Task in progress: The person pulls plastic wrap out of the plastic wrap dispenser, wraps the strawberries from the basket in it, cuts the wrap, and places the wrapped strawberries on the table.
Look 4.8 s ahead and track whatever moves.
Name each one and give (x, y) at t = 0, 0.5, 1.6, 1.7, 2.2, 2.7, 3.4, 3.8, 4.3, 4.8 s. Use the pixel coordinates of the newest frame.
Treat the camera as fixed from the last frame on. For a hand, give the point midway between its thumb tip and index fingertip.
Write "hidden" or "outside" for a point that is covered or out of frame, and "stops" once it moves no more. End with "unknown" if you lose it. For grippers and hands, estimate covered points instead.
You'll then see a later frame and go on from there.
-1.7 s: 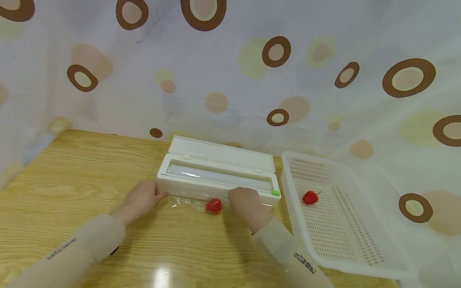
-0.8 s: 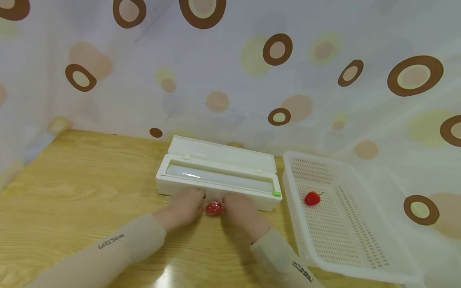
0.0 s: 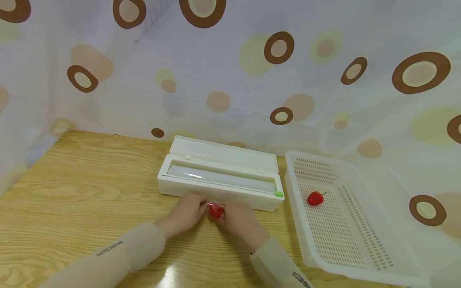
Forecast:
red strawberry in plastic wrap: (215, 210) (217, 203) (211, 190) (212, 192) (215, 194) (215, 198) (213, 199) (205, 190) (157, 165) hidden
left hand: (215, 204) (219, 194) (217, 181) (218, 182) (219, 186) (219, 188) (219, 192) (210, 182) (164, 159) unknown
right hand: (227, 215) (228, 215) (225, 194) (227, 192) (229, 189) (225, 189) (222, 192) (224, 183) (233, 186) (237, 188)

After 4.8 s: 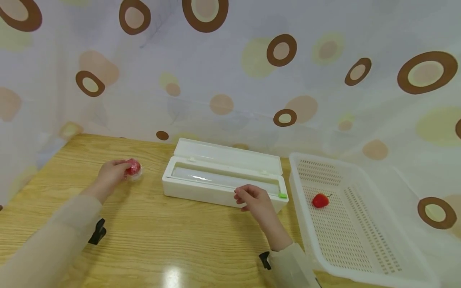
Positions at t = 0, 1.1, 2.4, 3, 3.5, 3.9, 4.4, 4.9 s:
clear plastic wrap sheet: hidden hidden (219, 179) (219, 180) (220, 178) (221, 172) stops
right hand: (240, 190) (246, 188) (262, 189) (264, 189) (266, 185) (265, 178) (266, 180) (268, 177)

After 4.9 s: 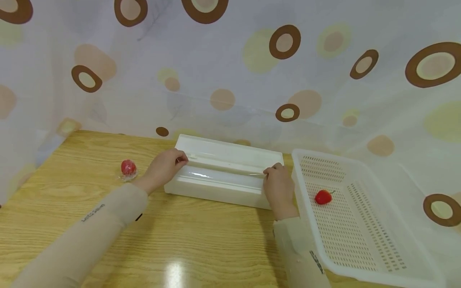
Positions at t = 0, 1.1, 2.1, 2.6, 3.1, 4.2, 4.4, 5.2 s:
clear plastic wrap sheet: (225, 168) (226, 166) (230, 159) (230, 155) (230, 154) (231, 155) (231, 156) (224, 201)
left hand: (194, 163) (193, 157) (191, 142) (191, 133) (190, 127) (185, 125) (183, 126) (165, 200)
right hand: (270, 174) (274, 173) (283, 160) (285, 155) (290, 150) (300, 148) (302, 150) (290, 209)

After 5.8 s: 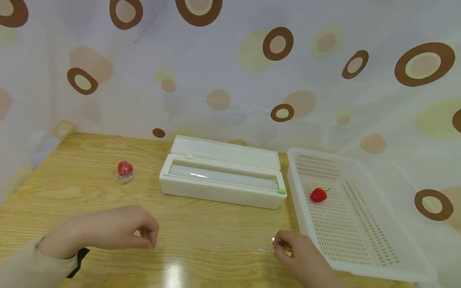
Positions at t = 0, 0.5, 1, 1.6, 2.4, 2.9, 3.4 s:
clear plastic wrap sheet: (218, 220) (215, 225) (215, 227) (215, 225) (220, 228) (220, 230) hidden
left hand: (162, 243) (165, 251) (165, 253) (169, 250) (167, 253) (172, 253) unknown
right hand: (278, 245) (271, 261) (271, 266) (269, 257) unknown

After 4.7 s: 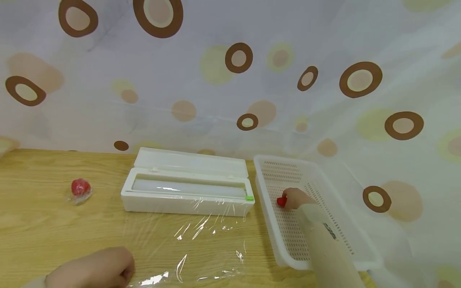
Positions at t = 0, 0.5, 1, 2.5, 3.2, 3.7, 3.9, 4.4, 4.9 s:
red strawberry with stem: (282, 202) (290, 181) (265, 166) (178, 242) (177, 241) (178, 240) (180, 241) stops
clear plastic wrap sheet: (187, 242) (187, 241) (187, 241) (186, 231) (188, 222) (189, 220) (189, 220) (188, 217) (188, 215)
left hand: (132, 277) (132, 278) (132, 278) (133, 272) (140, 234) (140, 222) (142, 216) (184, 249) (182, 239)
right hand: (285, 202) (294, 184) (267, 168) (185, 239) (186, 241) (187, 233) stops

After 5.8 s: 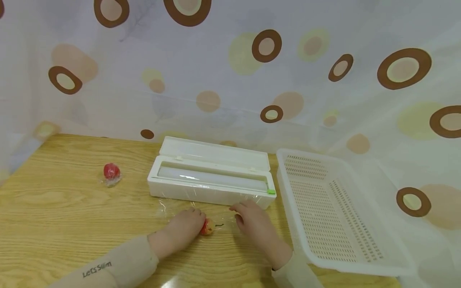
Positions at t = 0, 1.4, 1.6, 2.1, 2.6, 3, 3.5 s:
red strawberry with stem: (207, 226) (206, 224) (206, 222) (205, 218) (203, 212) (203, 210) (205, 206)
clear plastic wrap sheet: (212, 208) (210, 207) (210, 206) (209, 203) (210, 200) stops
left hand: (205, 220) (204, 225) (204, 223) (206, 212) (207, 203) (206, 201) (198, 199)
right hand: (235, 212) (221, 220) (222, 218) (224, 213) (231, 202) (220, 205) (221, 204)

